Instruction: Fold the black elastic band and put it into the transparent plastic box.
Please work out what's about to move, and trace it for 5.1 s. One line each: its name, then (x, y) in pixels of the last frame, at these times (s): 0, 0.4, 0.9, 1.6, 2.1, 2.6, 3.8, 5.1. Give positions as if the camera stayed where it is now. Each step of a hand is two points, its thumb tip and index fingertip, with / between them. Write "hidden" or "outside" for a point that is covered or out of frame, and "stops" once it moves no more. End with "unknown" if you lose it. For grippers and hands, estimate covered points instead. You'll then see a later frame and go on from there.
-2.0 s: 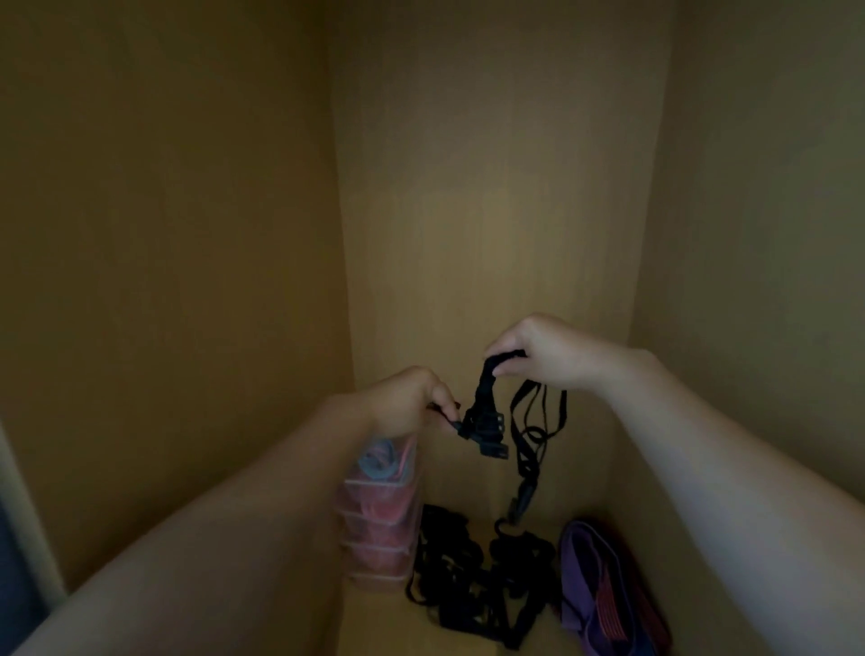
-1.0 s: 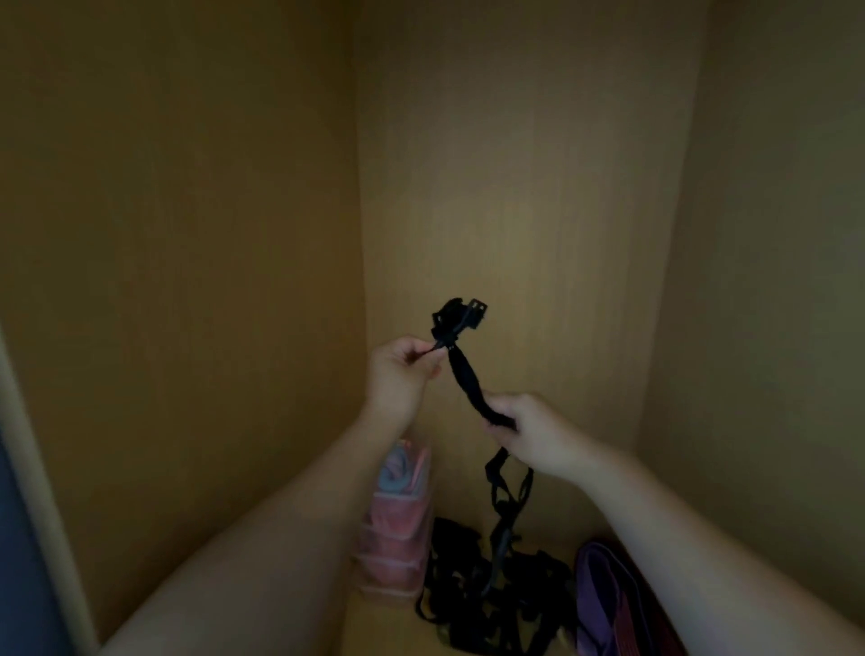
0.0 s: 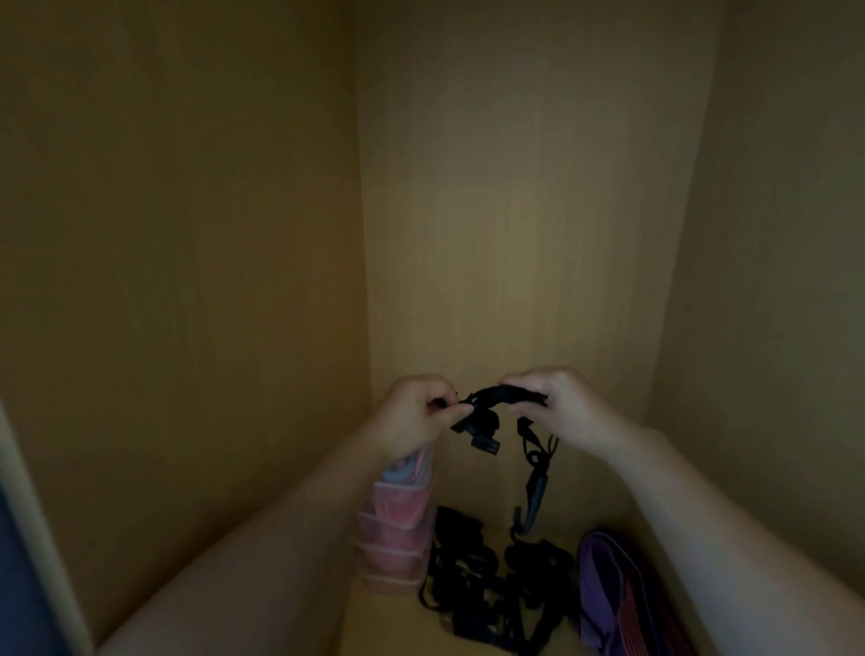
black elastic band with hooks: (493, 413) (501, 423) (493, 407) (488, 417) (487, 422) (480, 412) (511, 425) (484, 443)
left hand: (470, 407)/(460, 417) (470, 421)/(455, 421) (460, 394)/(435, 403) (464, 414)/(449, 399) (468, 431)/(460, 404) (460, 428)/(458, 426) (492, 445)/(477, 426) (463, 419)/(455, 415)
right hand: (507, 408)/(486, 389) (508, 411)/(496, 385) (497, 443)/(486, 425) (502, 440)/(479, 425) (510, 449)/(492, 429) (508, 431)/(496, 415) (518, 394)/(528, 423) (487, 405)/(507, 432)

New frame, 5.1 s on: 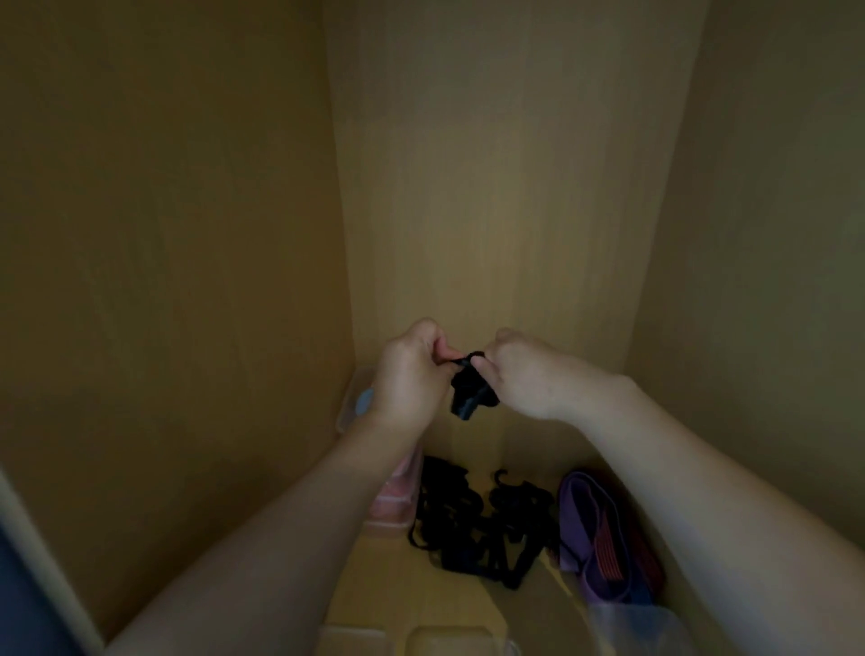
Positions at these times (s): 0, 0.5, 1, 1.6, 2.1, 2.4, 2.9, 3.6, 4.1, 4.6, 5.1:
black elastic band with hooks: (470, 388) (495, 459) (506, 519) (509, 619) outside outside outside outside outside stops
left hand: (449, 367)/(442, 361) (486, 451)/(494, 423) (494, 489)/(505, 482) (480, 587)/(479, 570) outside/(462, 642) outside outside outside/(474, 635) outside/(461, 625) (427, 607)/(435, 577) (435, 551)/(444, 534)
right hand: (473, 351)/(493, 377) (485, 434)/(513, 454) (499, 491)/(510, 493) (499, 568)/(526, 584) outside outside outside outside (490, 651)/(486, 642) (492, 580)/(491, 583) (503, 528)/(502, 530)

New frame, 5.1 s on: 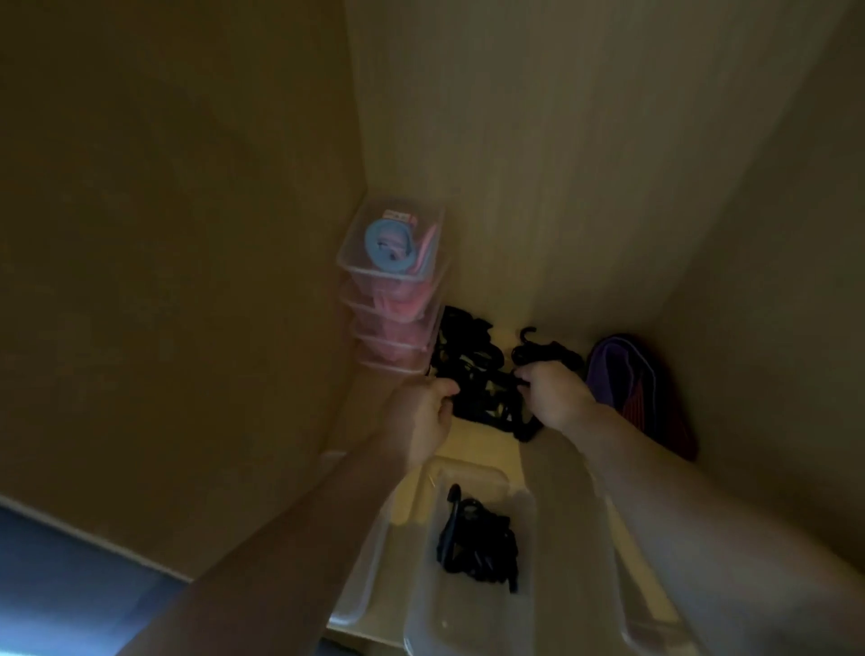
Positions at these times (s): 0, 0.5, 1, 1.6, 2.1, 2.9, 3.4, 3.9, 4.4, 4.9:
black elastic band with hooks: (487, 402) (496, 387) (515, 312) (527, 254) (561, 131) (525, 120) (539, 82) (493, 149) (502, 158) (485, 236)
black elastic band with hooks: (547, 356) (547, 356) (547, 356) (547, 356) (552, 377) (564, 370) (570, 369) (537, 368) (580, 381) (565, 406)
left hand: (445, 402)/(457, 387) (466, 370)/(481, 355) (527, 259)/(541, 243) (525, 137)/(538, 123) outside (556, 62)/(509, 78) (489, 52)/(517, 50) (449, 83)/(469, 91) (443, 105)/(473, 103) (506, 42)/(520, 51)
right hand: (523, 386)/(521, 388) (525, 361)/(512, 364) (534, 231)/(528, 209) (515, 294)/(514, 266) (523, 257)/(529, 231) (572, 127)/(555, 164) (551, 194)/(555, 194) (569, 293)/(566, 285) (594, 302)/(596, 298) (626, 257)/(607, 257)

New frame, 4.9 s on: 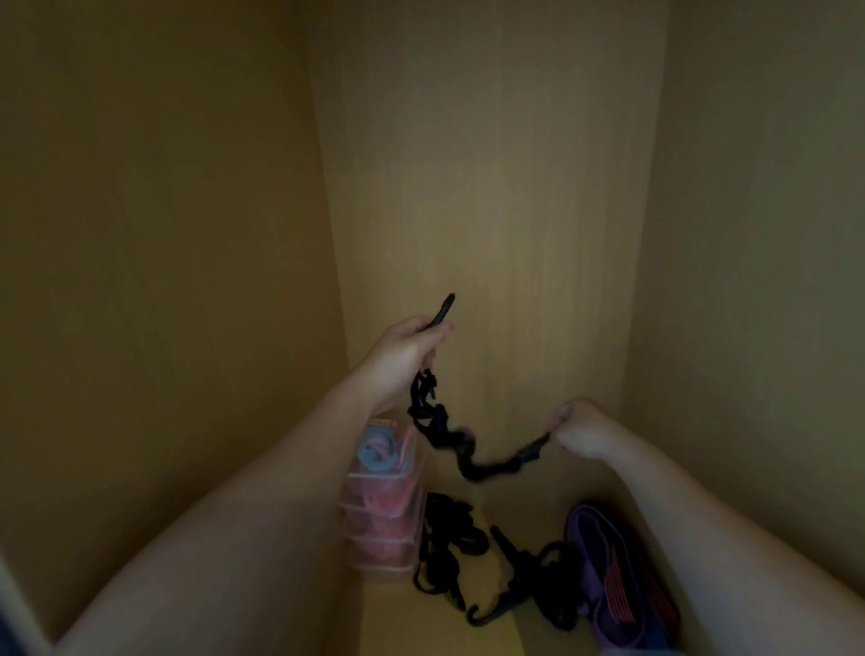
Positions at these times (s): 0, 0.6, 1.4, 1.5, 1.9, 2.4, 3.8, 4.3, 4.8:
black elastic band with hooks: (450, 437) (500, 429) (510, 431) (508, 418) (517, 405) (544, 419) (496, 428) (500, 411) (513, 407)
left hand: (444, 328)/(453, 331) (465, 321)/(427, 298) (434, 314)/(446, 327) (432, 317)/(445, 328) (448, 328)/(459, 345) (459, 408)/(454, 395) (447, 346)/(467, 341) (461, 356)/(469, 355) (458, 345)/(469, 353)
right hand: (558, 438)/(545, 439) (481, 358)/(469, 355) (483, 364)/(485, 344) (483, 378)/(493, 335) (497, 349)/(488, 340) (509, 350)/(494, 344) (487, 342)/(477, 341) (496, 325)/(484, 318) (502, 309)/(487, 319)

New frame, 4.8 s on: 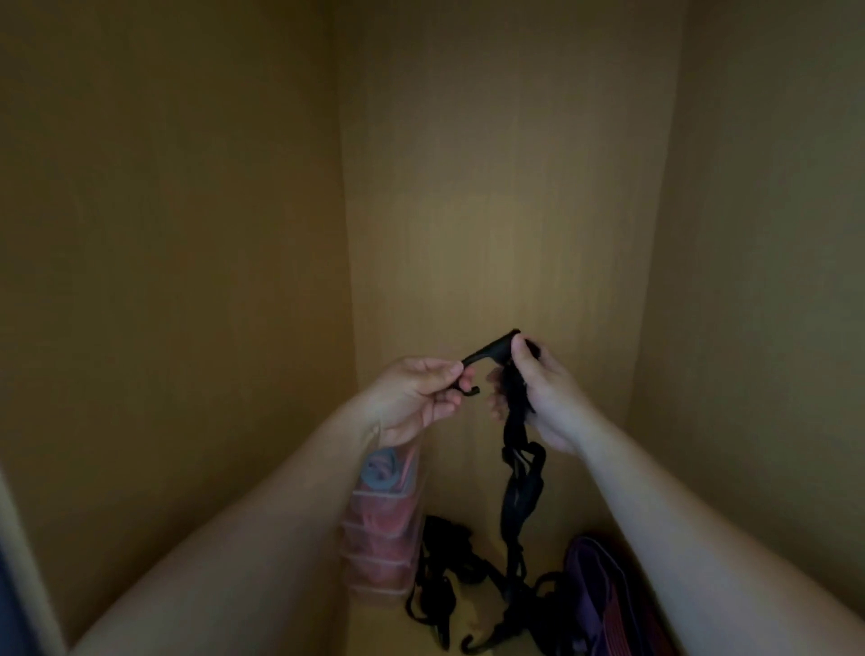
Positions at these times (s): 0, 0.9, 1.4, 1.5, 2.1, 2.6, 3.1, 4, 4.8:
black elastic band with hooks: (518, 433) (492, 401) (500, 417) (491, 402) (466, 375) (474, 422) (470, 439) (457, 392) (473, 418)
left hand: (466, 370)/(476, 377) (449, 402)/(461, 398) (453, 431)/(468, 429) (455, 420)/(464, 425) (431, 372)/(432, 356) (476, 436)/(454, 418) (444, 437)/(441, 453) (427, 394)/(443, 398) (454, 423)/(454, 435)
right hand: (510, 336)/(495, 345) (503, 395)/(481, 389) (496, 397)/(481, 387) (499, 395)/(478, 380) (492, 415)/(473, 401) (494, 440)/(474, 419) (521, 427)/(502, 406) (500, 443)/(489, 416) (508, 427)/(493, 415)

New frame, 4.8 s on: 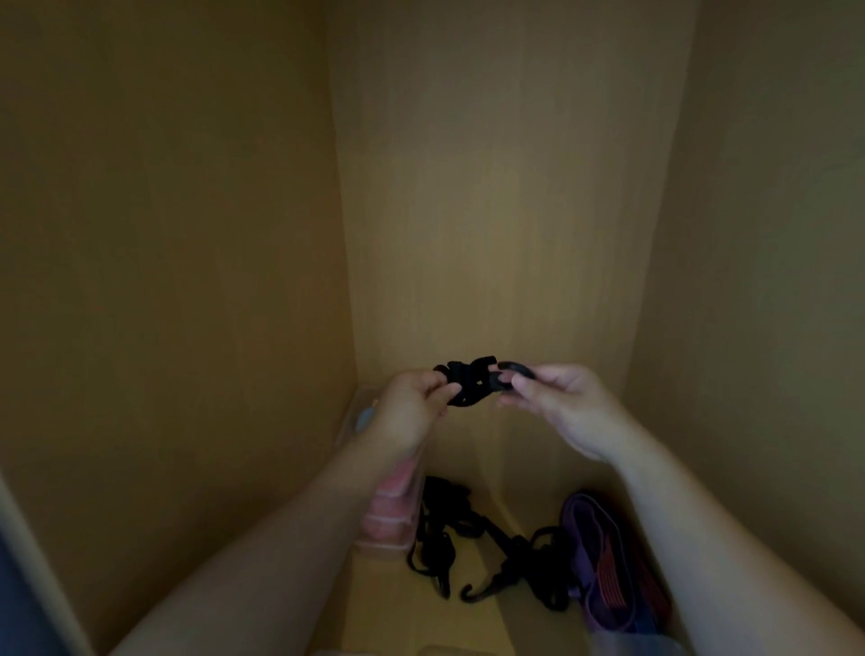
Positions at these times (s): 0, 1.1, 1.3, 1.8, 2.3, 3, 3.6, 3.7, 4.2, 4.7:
black elastic band with hooks: (473, 380) (507, 402) (502, 410) (515, 404) (505, 398) (517, 407) (516, 444) (515, 451) (532, 581) outside
left hand: (453, 385)/(453, 397) (489, 398)/(477, 405) (485, 409)/(479, 412) (496, 407)/(494, 403) (489, 397)/(482, 396) (504, 403)/(489, 399) (501, 432)/(513, 410) (501, 436)/(513, 416) (500, 577)/(516, 569) outside
right hand: (510, 388)/(493, 376) (524, 355)/(512, 380) (498, 367)/(504, 398) (504, 356)/(516, 391) (502, 359)/(507, 388) (498, 355)/(517, 395) (498, 405)/(513, 428) (496, 414)/(508, 424) (521, 620)/(507, 531) outside

